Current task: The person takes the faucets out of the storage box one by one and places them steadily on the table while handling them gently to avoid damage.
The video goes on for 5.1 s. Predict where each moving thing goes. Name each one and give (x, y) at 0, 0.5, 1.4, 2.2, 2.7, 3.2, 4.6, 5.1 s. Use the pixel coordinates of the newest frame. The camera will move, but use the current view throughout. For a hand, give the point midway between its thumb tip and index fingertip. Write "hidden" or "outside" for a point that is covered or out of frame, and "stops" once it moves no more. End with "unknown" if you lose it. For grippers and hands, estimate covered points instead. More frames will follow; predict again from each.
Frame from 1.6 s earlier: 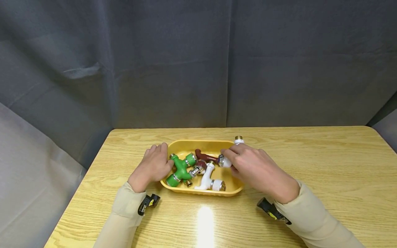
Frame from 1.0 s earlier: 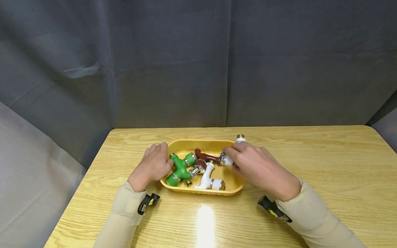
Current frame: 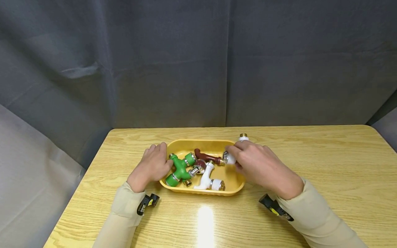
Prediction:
white plastic faucet with brass thread: (231, 158) (233, 157) (236, 156) (240, 154) (243, 153) (246, 151) (253, 149) (253, 150)
right hand: (238, 154) (240, 155) (243, 154) (244, 154) (247, 152) (248, 150) (252, 150) (253, 151)

